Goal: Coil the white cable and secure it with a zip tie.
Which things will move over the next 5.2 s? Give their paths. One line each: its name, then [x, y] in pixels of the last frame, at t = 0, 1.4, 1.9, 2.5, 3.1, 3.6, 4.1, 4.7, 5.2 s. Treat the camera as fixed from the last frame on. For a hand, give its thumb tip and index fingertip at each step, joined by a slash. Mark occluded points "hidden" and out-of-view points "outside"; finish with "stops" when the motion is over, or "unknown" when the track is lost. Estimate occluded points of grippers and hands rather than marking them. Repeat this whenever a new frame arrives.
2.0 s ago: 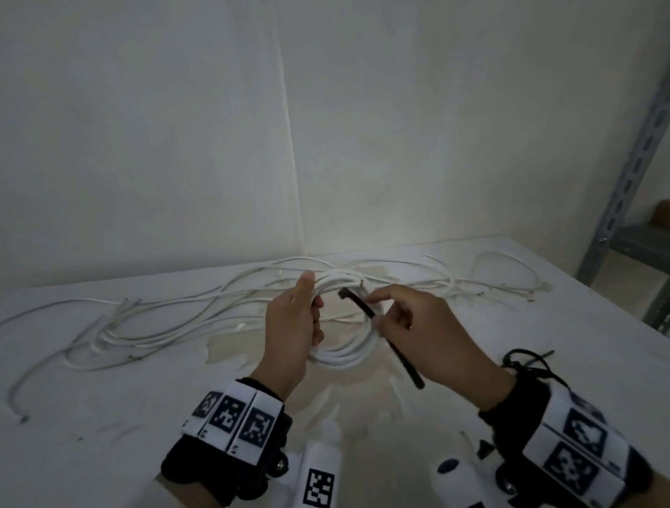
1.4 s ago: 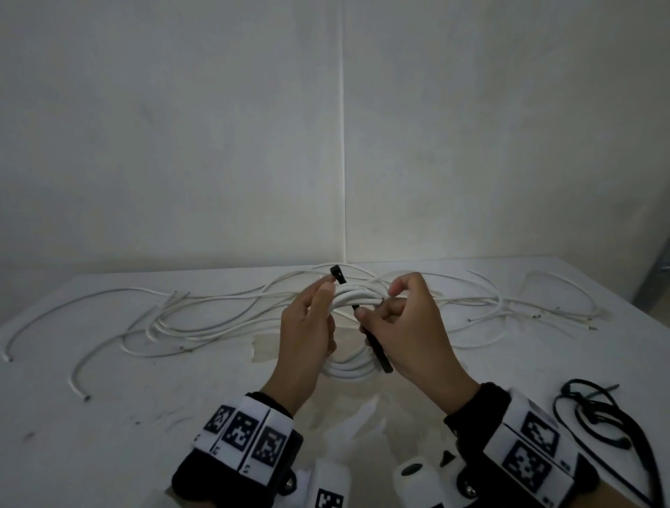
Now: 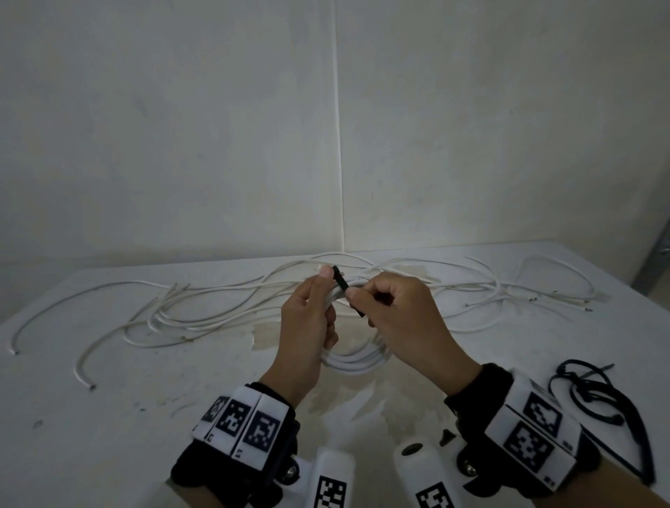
coiled white cable: [354, 333] [352, 330] [354, 339] [359, 348] [296, 340] [257, 346] [205, 361] [148, 378] [91, 404]
black zip tie: [347, 289] [344, 289] [354, 271] [355, 267] [287, 275] [252, 279] [220, 292] [171, 316] [127, 339]
left hand: [329, 267]/[342, 294] [337, 270]/[345, 271] [351, 279]/[355, 287] [354, 282]/[355, 307] [258, 273]/[288, 317] [229, 284]/[261, 316] [180, 297]/[205, 343] [139, 335]/[156, 356] [94, 348]/[105, 369]
right hand: [347, 289]/[352, 308] [341, 254]/[335, 263] [345, 232]/[348, 249] [346, 233]/[350, 255] [314, 266]/[320, 309] [294, 266]/[295, 309] [241, 283]/[241, 323] [184, 319]/[164, 326] [125, 346]/[155, 326]

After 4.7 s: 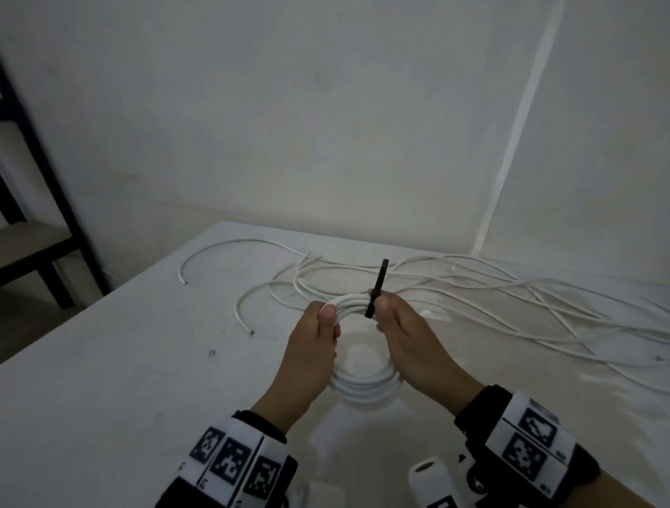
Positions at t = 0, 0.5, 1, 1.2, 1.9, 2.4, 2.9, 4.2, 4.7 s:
coiled white cable: [364, 349] [303, 358] [174, 343] [158, 343] stops
black zip tie: [377, 290] [319, 301] [195, 304] [187, 308] [190, 308] stops
long white cable: hidden hidden hidden hidden [361, 302] [390, 303] [404, 303] [406, 213] [398, 256]
left hand: [326, 300]/[338, 324] [275, 300]/[284, 322] [156, 302]/[159, 320] [143, 305]/[147, 321] [234, 284]/[228, 279] [319, 305]/[316, 284] [327, 312]/[335, 284] [298, 242]/[302, 246] [353, 219]/[365, 227]
right hand: [375, 295]/[360, 298] [323, 308]/[322, 293] [325, 316]/[336, 303] [328, 320]/[339, 304] [354, 307]/[356, 298] [393, 302]/[388, 300] [403, 297]/[401, 298] [504, 239]/[501, 246] [469, 284]/[459, 280]

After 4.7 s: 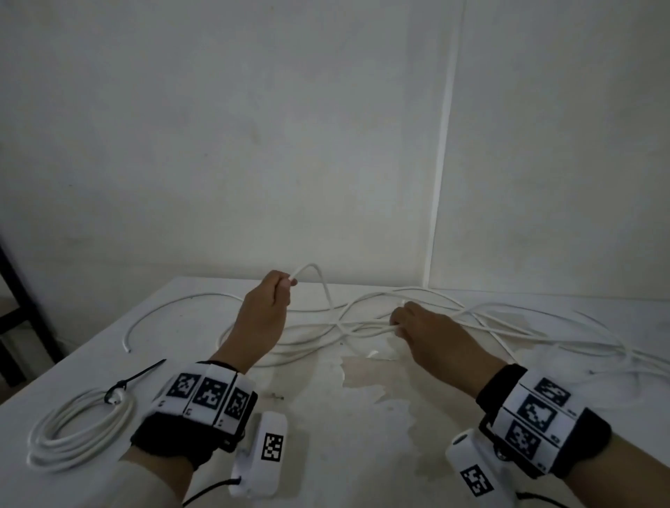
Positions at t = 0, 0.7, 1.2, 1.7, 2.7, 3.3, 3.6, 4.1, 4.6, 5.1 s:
long white cable: [331, 306] [424, 350] [438, 346] [434, 340] [446, 336] [426, 328] [432, 327] [444, 332] [446, 327] [432, 327]
left hand: [282, 275]/[295, 281] [437, 306]/[437, 329] [440, 296]/[447, 320] [440, 293]/[428, 311] [413, 332]/[413, 315] [409, 296]/[399, 297] [413, 297]/[415, 293] [432, 304]/[412, 330] [410, 292]/[430, 321] [421, 284]/[407, 313]
right hand: [401, 325]/[393, 321] [441, 305]/[443, 309] [466, 294]/[473, 300] [462, 288]/[457, 309] [449, 289]/[445, 299] [447, 288]/[453, 301] [455, 290]/[462, 301] [468, 286]/[474, 299] [468, 285]/[477, 296] [464, 281]/[474, 293]

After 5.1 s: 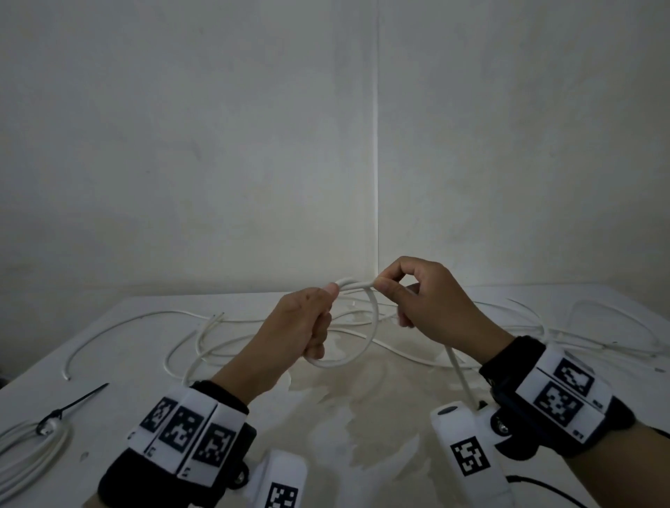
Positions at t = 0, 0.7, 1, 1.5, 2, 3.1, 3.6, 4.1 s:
long white cable: [343, 323] [253, 298] [259, 301] [287, 303] [327, 330] [333, 306] [329, 306] [341, 325]
left hand: [334, 284]/[317, 312] [231, 261]/[218, 287] [238, 260]/[226, 288] [270, 268]/[278, 300] [311, 286]/[316, 320] [305, 263]/[299, 292] [297, 265]/[295, 297] [313, 272]/[313, 313]
right hand: [373, 279]/[380, 288] [395, 259]/[395, 259] [353, 346]/[341, 336] [291, 336]/[295, 344] [314, 293]/[328, 289] [343, 252]/[331, 258] [346, 269]/[337, 267] [360, 249]/[356, 265]

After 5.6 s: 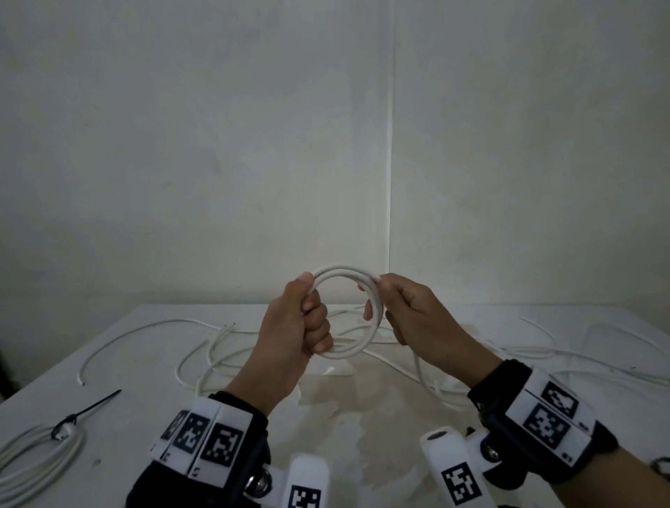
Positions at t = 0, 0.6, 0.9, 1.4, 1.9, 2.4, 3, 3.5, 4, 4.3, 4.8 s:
long white cable: [343, 312] [260, 288] [283, 313] [333, 366] [357, 369] [380, 364] [364, 343] [358, 337] [378, 331] [378, 346] [381, 347]
left hand: [309, 272]/[303, 306] [224, 257]/[229, 285] [261, 281]/[269, 316] [315, 310]/[324, 361] [350, 305]/[353, 358] [367, 303]/[360, 349] [335, 285]/[335, 328] [322, 283]/[323, 326] [337, 286]/[349, 332] [335, 314]/[362, 347] [363, 298]/[358, 337]
right hand: [376, 278]/[361, 300] [346, 379]/[331, 362] [308, 364]/[315, 369] [315, 336]/[325, 343] [350, 331]/[357, 323] [390, 294]/[387, 301] [372, 322]/[370, 327] [369, 336]/[363, 319] [404, 258]/[385, 310] [397, 271]/[393, 320] [396, 274]/[378, 312]

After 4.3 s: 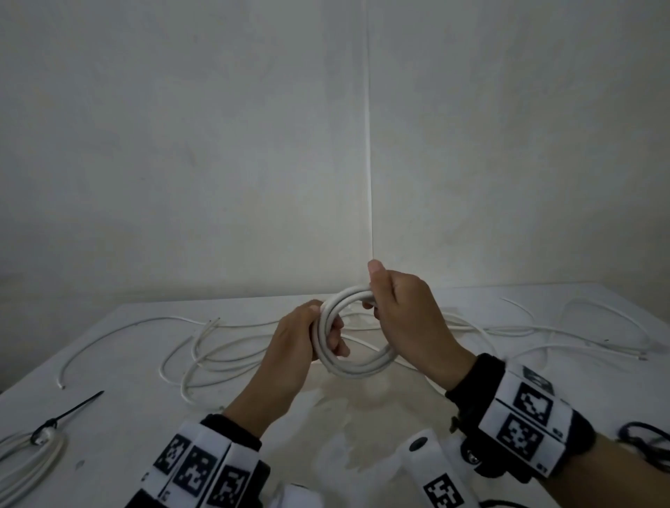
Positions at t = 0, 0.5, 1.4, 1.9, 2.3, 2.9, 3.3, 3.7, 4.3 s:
long white cable: [356, 332] [359, 333] [388, 359] [401, 363] [425, 354] [424, 357] [437, 355] stops
black zip tie: hidden hidden hidden hidden hidden hidden hidden [663, 442] [618, 378]
left hand: [312, 303]/[340, 334] [339, 285]/[336, 325] [367, 308]/[362, 343] [379, 322]/[388, 351] [404, 311]/[411, 341] [405, 313]/[410, 339] [417, 309]/[421, 337] stops
right hand: [372, 257]/[369, 306] [370, 260]/[355, 299] [392, 310]/[368, 311] [407, 325]/[398, 316] [432, 322]/[415, 310] [430, 322]/[416, 310] [508, 337]/[501, 329] [656, 431]/outside [594, 343]/[589, 347]

